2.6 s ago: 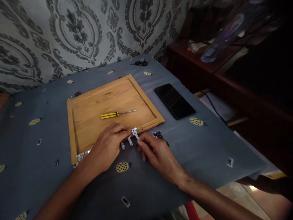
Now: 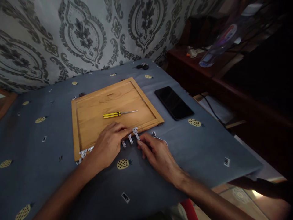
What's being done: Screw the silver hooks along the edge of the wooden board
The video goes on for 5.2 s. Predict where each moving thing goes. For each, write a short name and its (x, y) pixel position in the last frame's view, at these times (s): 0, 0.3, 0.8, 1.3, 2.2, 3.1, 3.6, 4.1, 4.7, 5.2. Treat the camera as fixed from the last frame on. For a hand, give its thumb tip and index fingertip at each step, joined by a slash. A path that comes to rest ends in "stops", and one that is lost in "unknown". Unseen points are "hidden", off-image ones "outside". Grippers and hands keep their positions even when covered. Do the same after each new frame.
silver metal hook: (136, 134) (137, 134) (137, 133) (137, 134) (138, 132) (137, 133) (138, 132) (138, 133) (139, 133) (172, 136)
left hand: (121, 134)/(135, 132) (122, 136)/(135, 132) (121, 136)/(135, 130) (120, 135)/(135, 130) (121, 135)/(135, 130) (123, 134)/(134, 130) (122, 134)/(135, 130) (122, 135)/(136, 130) (122, 132)/(134, 127) (138, 139)/(147, 136)
right hand: (140, 141)/(140, 147) (139, 141)/(141, 148) (140, 141)/(140, 148) (140, 141)/(140, 147) (141, 140)/(141, 147) (142, 140)/(141, 147) (141, 140)/(141, 147) (140, 140)/(141, 148) (143, 141)/(142, 148) (172, 141)/(171, 138)

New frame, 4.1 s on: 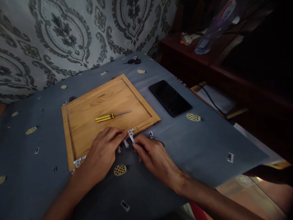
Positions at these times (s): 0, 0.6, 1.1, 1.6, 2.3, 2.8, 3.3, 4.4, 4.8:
silver metal hook: (132, 136) (133, 136) (168, 135) stops
silver metal hook: (159, 141) (159, 141) (159, 141) (156, 145) (144, 152) (134, 149) (133, 142) (132, 139) (131, 138)
left hand: (115, 139)/(131, 133) (115, 137)/(127, 130) (131, 145)/(140, 140) (124, 141)/(133, 138) (135, 144)/(138, 147) (128, 138)/(127, 147) (125, 131)/(124, 138) (117, 133)/(124, 133) (117, 135)/(126, 134)
right hand: (135, 144)/(136, 152) (137, 146)/(137, 153) (169, 141)/(168, 138) (162, 141)/(163, 146) (145, 154)/(147, 160) (139, 164)/(137, 161) (135, 151)/(137, 161) (132, 145)/(134, 153) (132, 144)/(134, 152)

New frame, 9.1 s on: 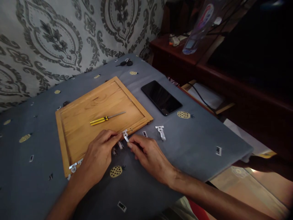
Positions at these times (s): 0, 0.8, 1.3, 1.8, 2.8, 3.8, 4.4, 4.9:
left hand: (112, 141)/(124, 135) (111, 141)/(124, 136) (112, 141)/(124, 136) (111, 141)/(124, 135) (110, 141)/(123, 135) (110, 141)/(124, 136) (112, 143)/(123, 141) (111, 143)/(121, 141)
right hand: (129, 143)/(129, 151) (130, 142)/(129, 150) (129, 143)/(128, 149) (130, 142)/(130, 151) (130, 142)/(130, 151) (130, 142)/(130, 151) (133, 139)/(132, 140) (111, 115)/(112, 118)

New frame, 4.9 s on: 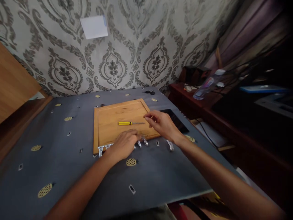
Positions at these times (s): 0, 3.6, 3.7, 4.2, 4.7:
small screw: hidden hidden hidden (140, 126) (145, 134)
right hand: (146, 119)/(144, 121) (77, 108)/(79, 109) (82, 107)/(84, 107) (139, 128)/(139, 127) (143, 132)/(145, 134)

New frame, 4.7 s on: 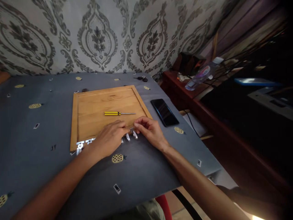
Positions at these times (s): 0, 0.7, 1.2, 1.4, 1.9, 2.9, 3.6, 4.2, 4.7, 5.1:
yellow-handled screwdriver: (119, 113) (119, 113) (119, 113) (119, 113) (119, 113) (117, 113) (142, 111) (142, 112) stops
small screw: (134, 125) (132, 129) (132, 129) (132, 129) (132, 129) hidden (130, 130) stops
right hand: (132, 123)/(135, 126) (131, 126)/(131, 129) (131, 127)/(130, 130) (131, 127)/(130, 130) (132, 128)/(127, 130) (117, 114)/(115, 114) (141, 109)/(145, 109) (140, 111)/(144, 110) (136, 113)/(140, 113) (138, 113)/(137, 107)

